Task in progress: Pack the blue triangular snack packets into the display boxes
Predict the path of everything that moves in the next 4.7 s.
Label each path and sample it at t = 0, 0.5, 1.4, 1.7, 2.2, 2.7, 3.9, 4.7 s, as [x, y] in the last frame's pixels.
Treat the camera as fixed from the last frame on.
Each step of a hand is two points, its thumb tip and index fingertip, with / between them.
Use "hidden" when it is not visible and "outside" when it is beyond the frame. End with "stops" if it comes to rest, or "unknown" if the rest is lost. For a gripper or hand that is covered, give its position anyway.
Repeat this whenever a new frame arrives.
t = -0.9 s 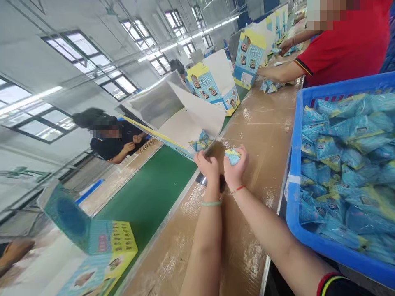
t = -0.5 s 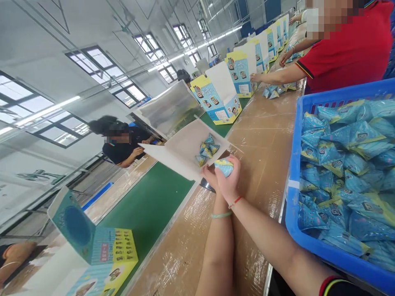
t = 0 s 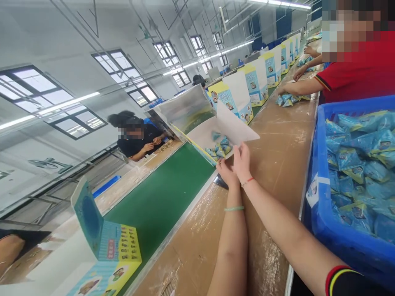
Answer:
blue and yellow display box: [216, 136] [209, 137] [163, 179] [134, 206] stops
bunch of blue snack packets: hidden hidden hidden hidden [359, 135] [349, 138] [375, 145] [196, 272]
left hand: [231, 164]/[227, 157] [207, 148]/[206, 151] unknown
right hand: [236, 146]/[239, 142] [243, 170]/[243, 169] unknown

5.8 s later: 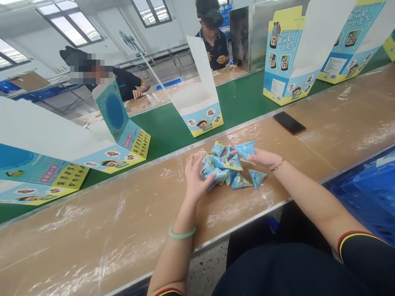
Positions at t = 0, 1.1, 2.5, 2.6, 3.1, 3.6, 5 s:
bunch of blue snack packets: [227, 166] [252, 148] stops
blue triangular snack packet: [245, 150] [286, 129] [312, 129] stops
blue triangular snack packet: [239, 181] [239, 181] [316, 143] [322, 142] [363, 125] stops
blue triangular snack packet: [257, 178] [257, 178] [257, 178] [257, 178] [318, 158] [333, 148] [333, 148]
blue triangular snack packet: hidden hidden [277, 149] [277, 149] [277, 149] [277, 149] [347, 149]
left hand: [215, 173]/[204, 158] [255, 160]/[256, 154] [276, 152]/[276, 145] [278, 151]/[278, 145] [285, 149]/[284, 145] [294, 147]/[297, 140] [314, 135]/[310, 130]
right hand: [245, 161]/[230, 154] [285, 132]/[288, 125] [313, 143]/[322, 131] [312, 143]/[323, 130] [338, 149]/[353, 132] [322, 156]/[333, 136] [364, 147]/[362, 137]

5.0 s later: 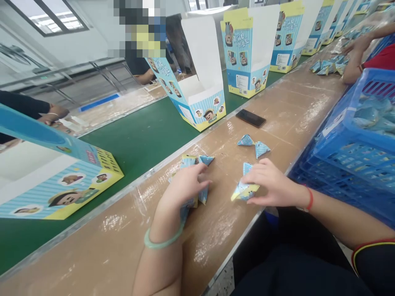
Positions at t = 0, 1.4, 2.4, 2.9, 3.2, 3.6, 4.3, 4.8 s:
blue and yellow display box: [194, 84] [204, 101] [200, 95] stops
blue triangular snack packet: [246, 141] [246, 141] [250, 136] [258, 118] [277, 24] hidden hidden hidden
blue triangular snack packet: [262, 150] [262, 150] [263, 130] [264, 120] [292, 6] hidden hidden hidden
blue triangular snack packet: [248, 169] [241, 65] hidden hidden hidden hidden hidden hidden
blue triangular snack packet: [244, 192] [222, 93] hidden hidden hidden hidden hidden hidden
blue triangular snack packet: [206, 160] [206, 160] [206, 160] [206, 160] [206, 160] [206, 160] [245, 127] [280, 115]
left hand: [207, 182]/[207, 174] [227, 133]/[229, 119] [236, 143]/[228, 136] [239, 137]/[231, 131] [239, 132]/[231, 126] [244, 126]/[237, 120] [249, 129]/[242, 125] [257, 123]/[249, 121]
right hand: [247, 198]/[243, 183] [234, 97]/[238, 71] [269, 131]/[262, 117] [277, 104]/[279, 97] [301, 1]/outside [284, 31]/[287, 25] [269, 111]/[267, 101] [301, 97]/[303, 86]

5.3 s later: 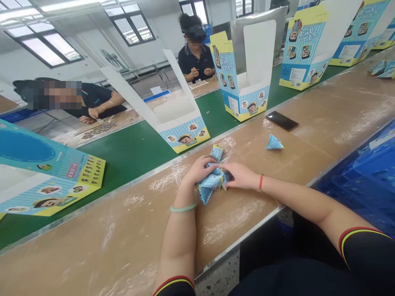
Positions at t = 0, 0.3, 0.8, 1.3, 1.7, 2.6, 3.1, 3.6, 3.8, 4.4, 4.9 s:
blue triangular snack packet: [225, 178] [268, 143] [286, 152] [338, 114] stops
blue triangular snack packet: hidden [226, 177] [226, 177] [232, 169] [280, 143] [288, 169] stops
blue triangular snack packet: hidden hidden hidden hidden hidden [275, 129] [305, 128] [318, 129] stops
blue triangular snack packet: [217, 153] [217, 153] [217, 153] [217, 153] [217, 153] [217, 153] [217, 153] [259, 130] [262, 116] [284, 120] [291, 114]
blue triangular snack packet: hidden hidden hidden hidden hidden hidden hidden [276, 126] [276, 126] [285, 122] [299, 105]
left hand: [217, 165]/[218, 165] [224, 160]/[223, 161] [238, 155]/[234, 156] [247, 149]/[243, 151] [252, 146]/[247, 147] [270, 129]/[265, 138] [276, 128]/[271, 128] [283, 130]/[272, 125] [282, 131]/[271, 128] [287, 129]/[276, 123] [303, 107]/[292, 109]
right hand: [226, 187]/[219, 169] [259, 153]/[263, 140] [297, 150]/[302, 137] [247, 175]/[250, 163] [307, 134]/[309, 117] [279, 136]/[273, 126] [307, 133]/[303, 120] [282, 120]/[271, 114] [284, 108]/[278, 103] [306, 103]/[304, 87] [305, 102]/[297, 103]

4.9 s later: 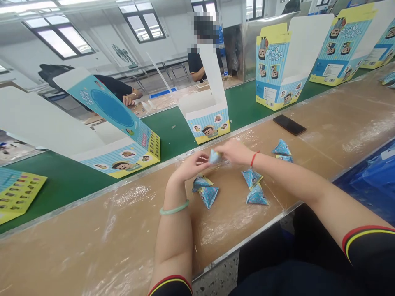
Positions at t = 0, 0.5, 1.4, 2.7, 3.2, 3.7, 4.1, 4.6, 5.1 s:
blue and yellow display box: [205, 107] [205, 107] [205, 107] [205, 107] [194, 110] [181, 114] [171, 120] [172, 126] [176, 122]
blue triangular snack packet: [254, 144] [274, 135] stops
blue triangular snack packet: [215, 156] [256, 130] [282, 127] stops
blue triangular snack packet: [201, 183] [201, 183] [273, 142] hidden hidden [254, 200] [256, 201] [259, 197] [261, 194]
blue triangular snack packet: [209, 196] [209, 196] [209, 196] hidden hidden [259, 211] [261, 211] [267, 208] [268, 204]
left hand: [211, 164]/[208, 159] [215, 160]/[206, 156] [273, 132]/[262, 134] unknown
right hand: [222, 153]/[217, 152] [261, 132]/[259, 127] [273, 147]/[268, 138] unknown

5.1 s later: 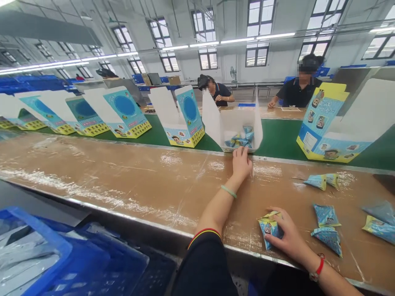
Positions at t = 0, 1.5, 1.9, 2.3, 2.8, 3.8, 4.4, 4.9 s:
blue and yellow display box: [235, 127] [351, 127] [347, 123] [328, 125] [317, 132] stops
blue triangular snack packet: [381, 212] [381, 212] [381, 212] [381, 212] [374, 209] [370, 202] [378, 207] [377, 208]
blue triangular snack packet: [380, 229] [380, 229] [380, 229] [380, 229] [367, 216] [364, 209] [370, 214] [373, 213]
blue triangular snack packet: [328, 239] [328, 239] [328, 239] [328, 239] [328, 239] [331, 215] [339, 220] [337, 219]
blue triangular snack packet: [326, 216] [326, 216] [326, 216] [326, 216] [326, 216] [328, 199] [332, 202] [331, 203]
blue triangular snack packet: [270, 223] [386, 149] [332, 136] hidden hidden hidden hidden hidden
blue triangular snack packet: [271, 235] [362, 149] [322, 141] hidden hidden hidden hidden hidden
left hand: [247, 159]/[247, 147] [316, 166]/[325, 160] [312, 162]/[320, 157] [306, 142]/[305, 130] [334, 235]/[344, 209] [330, 219]/[341, 214] [339, 229]/[348, 219] [339, 226]/[346, 219]
right hand: [264, 233]/[265, 221] [367, 148]/[372, 140] [333, 131]/[337, 126] [374, 217]/[390, 204] [348, 214]/[358, 204] [344, 208]/[358, 198] [348, 213]/[362, 202] [350, 209]/[364, 204]

